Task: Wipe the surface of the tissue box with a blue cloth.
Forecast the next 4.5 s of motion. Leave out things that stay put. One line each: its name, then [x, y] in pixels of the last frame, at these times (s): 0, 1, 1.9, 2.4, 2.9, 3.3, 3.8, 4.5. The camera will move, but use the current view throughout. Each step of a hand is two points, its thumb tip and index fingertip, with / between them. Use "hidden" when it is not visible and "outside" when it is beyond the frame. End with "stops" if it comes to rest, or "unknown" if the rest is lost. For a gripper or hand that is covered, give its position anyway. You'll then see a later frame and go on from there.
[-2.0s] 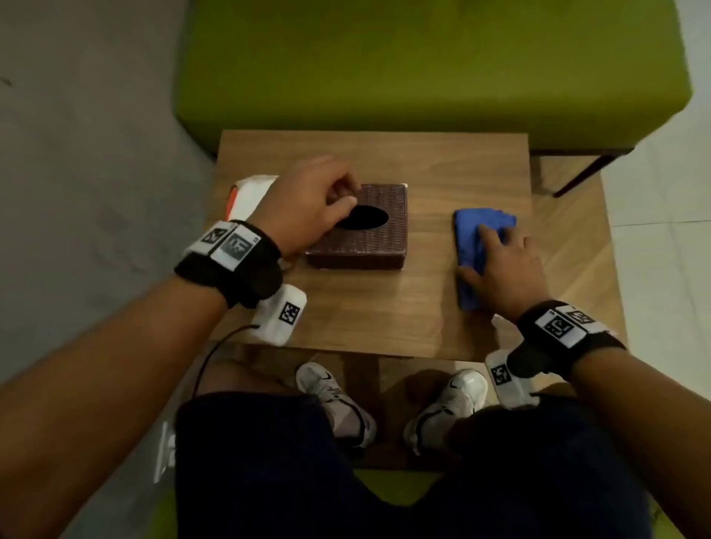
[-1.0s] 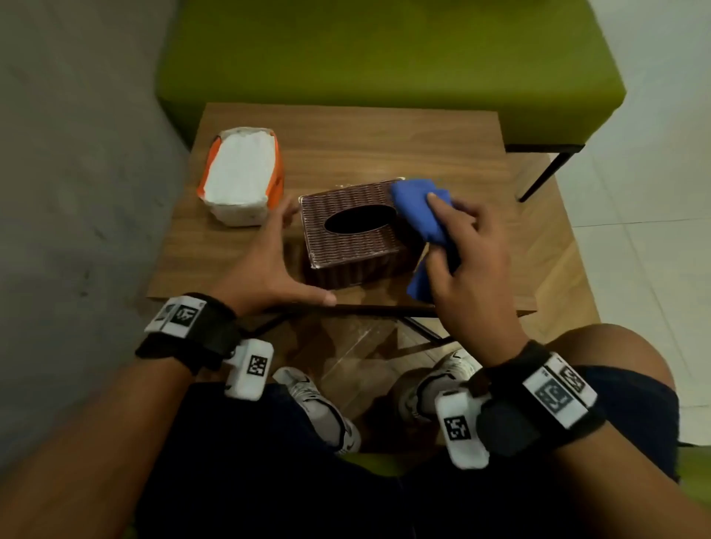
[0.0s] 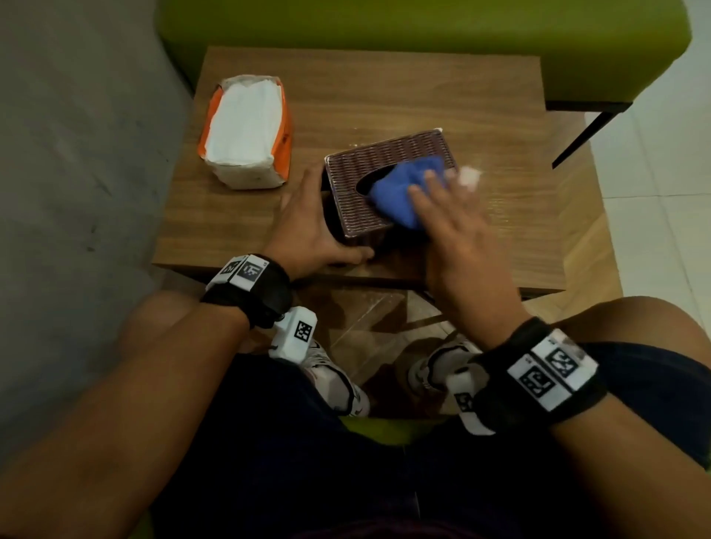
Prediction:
brown woven tissue box: [389, 189] [392, 186] [396, 181] [404, 167] [385, 159] [387, 157] [390, 153] [396, 152]
blue cloth: [405, 191] [441, 182] [415, 195] [440, 186] [414, 182] [438, 154] [424, 169] [430, 170]
left hand: [372, 252]/[333, 169] [382, 249]/[340, 165] [373, 251]/[336, 163] [360, 203]/[352, 153] [409, 226]/[299, 140] [403, 228]/[307, 130] [403, 229]/[331, 128] [403, 230]/[336, 127]
right hand: [434, 236]/[420, 189] [464, 227]/[451, 174] [425, 241]/[399, 197] [444, 234]/[440, 188] [419, 222]/[414, 179] [456, 189]/[445, 154] [436, 212]/[420, 179] [425, 205]/[406, 170]

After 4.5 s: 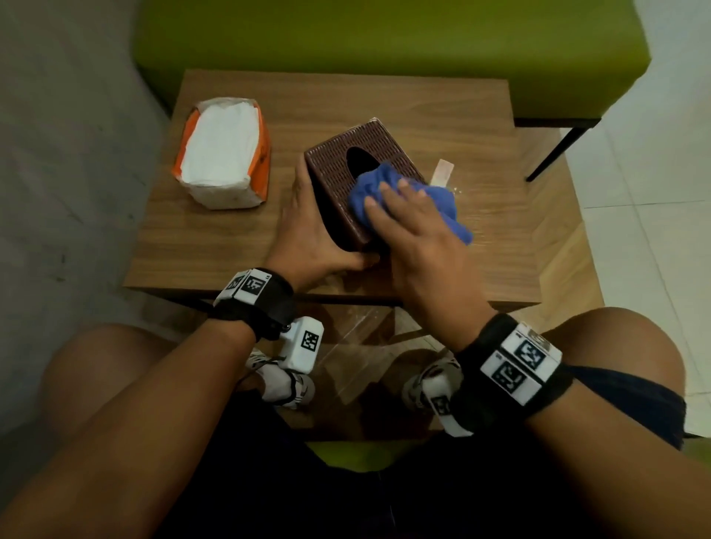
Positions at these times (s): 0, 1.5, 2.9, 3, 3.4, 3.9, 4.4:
brown woven tissue box: [364, 181] [385, 178] [382, 201] [384, 200] [388, 203] [374, 188] [373, 187]
blue cloth: [398, 200] [366, 199] [430, 199] [414, 212] [442, 177] [412, 189] [410, 193]
left hand: [376, 256]/[307, 156] [367, 229]/[314, 173] [360, 265]/[326, 174] [360, 262]/[325, 175] [361, 265]/[334, 170] [353, 224]/[321, 172] [346, 176]/[339, 156]
right hand: [394, 235]/[374, 200] [363, 232]/[362, 191] [442, 238]/[435, 199] [407, 242]/[397, 204] [465, 207]/[446, 174] [422, 226]/[415, 189] [427, 225]/[409, 190]

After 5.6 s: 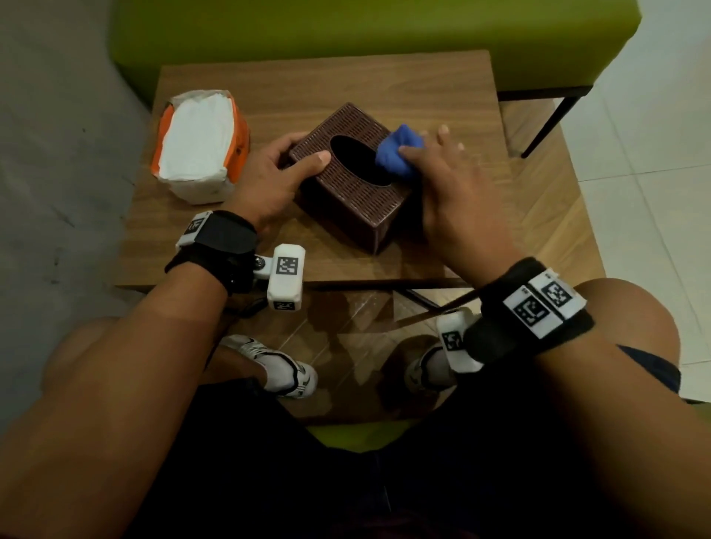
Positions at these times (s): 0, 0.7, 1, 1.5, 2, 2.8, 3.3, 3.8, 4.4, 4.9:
brown woven tissue box: [358, 176] [352, 185] [343, 173] [338, 180] [350, 174] [355, 163] [366, 163] [359, 168] [370, 168] [365, 168]
blue cloth: [399, 151] [383, 183] [376, 167] [384, 133] [359, 168] [383, 140] [334, 159] [371, 108] [331, 170] [408, 159]
left hand: [324, 157]/[323, 138] [331, 146]/[305, 130] [325, 199]/[304, 164] [318, 174]/[313, 139] [324, 169]/[323, 146] [354, 215]/[305, 156] [367, 238]/[312, 170] [371, 234]/[310, 167] [357, 237]/[315, 181] [370, 234]/[313, 173]
right hand: [423, 182]/[407, 155] [405, 212]/[388, 196] [392, 191]/[382, 179] [411, 147]/[396, 139] [373, 201]/[353, 191] [396, 158]/[393, 154] [355, 160]/[342, 159] [386, 119]/[376, 121] [360, 197]/[339, 184] [415, 187]/[403, 157]

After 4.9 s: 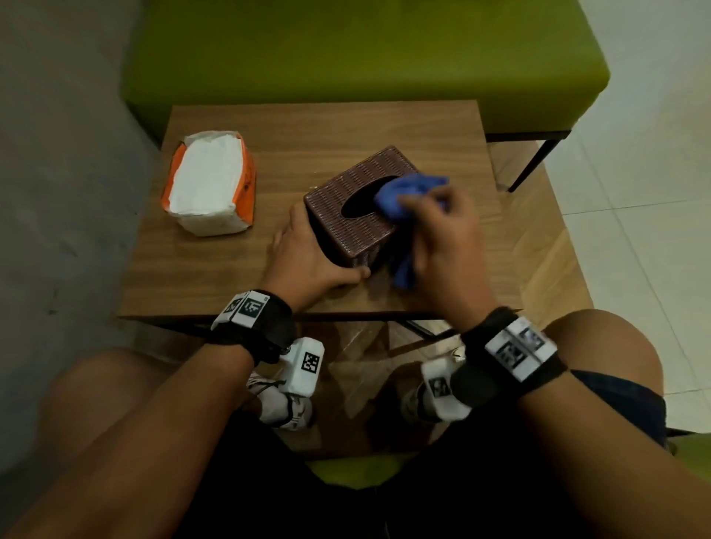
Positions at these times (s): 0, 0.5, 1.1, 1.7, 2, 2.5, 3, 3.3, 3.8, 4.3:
brown woven tissue box: [367, 208] [355, 205] [375, 165] [374, 153] [372, 154] [371, 151] [374, 150] [390, 162] [372, 165] [369, 165]
blue cloth: [408, 202] [421, 178] [386, 167] [421, 151] [433, 150] [447, 126] [456, 131] [395, 176] [455, 157] [447, 162]
left hand: [371, 269]/[317, 211] [357, 234]/[309, 185] [342, 182]/[330, 171] [341, 175]/[339, 169] [340, 175]/[343, 169] [334, 177]/[343, 168] [344, 176]/[340, 156] [347, 183]/[348, 170] [327, 169]/[341, 161] [361, 233]/[311, 139]
right hand: [414, 227]/[403, 200] [433, 194]/[423, 165] [407, 212]/[389, 173] [421, 204]/[408, 167] [438, 195]/[426, 160] [464, 166]/[451, 132] [462, 168]/[452, 132] [402, 220]/[382, 191] [481, 164]/[466, 127] [470, 178]/[459, 135]

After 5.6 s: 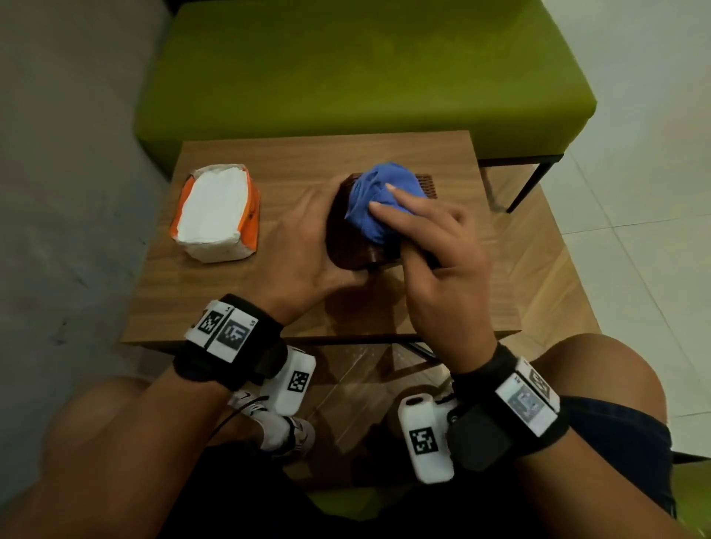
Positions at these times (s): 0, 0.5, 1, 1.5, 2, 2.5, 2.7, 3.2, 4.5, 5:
brown woven tissue box: [378, 220] [376, 227] [393, 202] [379, 210] [375, 213] [371, 210] [376, 208] [385, 206] [372, 215] [374, 207]
blue cloth: [382, 201] [405, 201] [379, 238] [436, 181] [428, 183] [445, 226] [432, 179] [457, 171] [421, 159] [429, 194]
left hand: [371, 267]/[351, 180] [378, 272]/[342, 199] [373, 256]/[336, 190] [375, 272]/[332, 189] [372, 274]/[325, 185] [358, 275]/[326, 185] [365, 269]/[325, 170] [367, 271]/[334, 183] [364, 278]/[326, 191] [364, 274]/[320, 186]
right hand: [409, 241]/[384, 211] [403, 246]/[386, 218] [386, 276]/[374, 253] [450, 215]/[428, 187] [452, 189]/[433, 152] [459, 210]/[442, 176] [457, 201]/[437, 165] [477, 206]/[482, 147] [434, 195]/[424, 155] [436, 230]/[419, 214]

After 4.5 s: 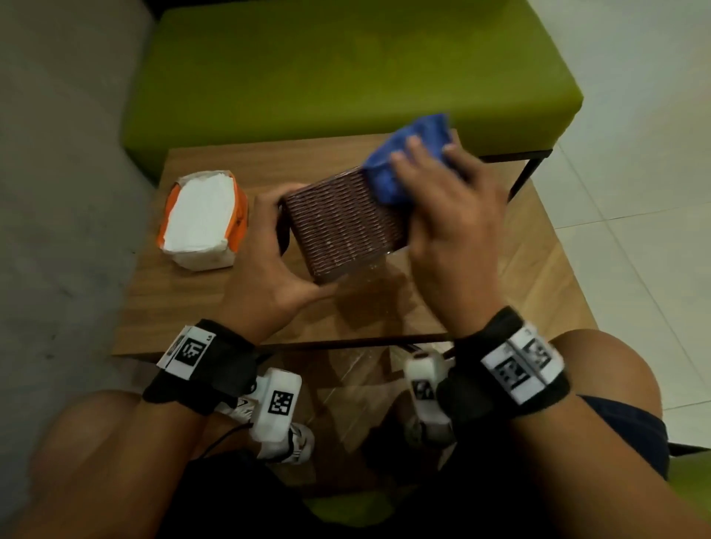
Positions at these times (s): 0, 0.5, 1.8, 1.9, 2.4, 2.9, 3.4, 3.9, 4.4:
brown woven tissue box: [358, 218] [359, 210] [359, 236] [362, 231] [363, 220] [362, 232] [349, 212] [345, 198] [344, 217]
blue cloth: [404, 160] [414, 195] [390, 186] [430, 177] [433, 271] [421, 220] [411, 202] [398, 179] [371, 168]
left hand: [352, 282]/[310, 195] [352, 277]/[304, 190] [353, 298]/[311, 212] [350, 299]/[305, 212] [348, 302]/[293, 211] [367, 303]/[319, 199] [361, 293]/[311, 195] [358, 266]/[300, 180] [354, 273]/[313, 200]
right hand: [418, 196]/[407, 156] [422, 231]/[405, 215] [398, 224]/[380, 192] [450, 206]/[439, 169] [444, 215]/[429, 195] [434, 220]/[420, 184] [430, 243]/[430, 188] [411, 242]/[398, 187] [376, 228]/[357, 172]

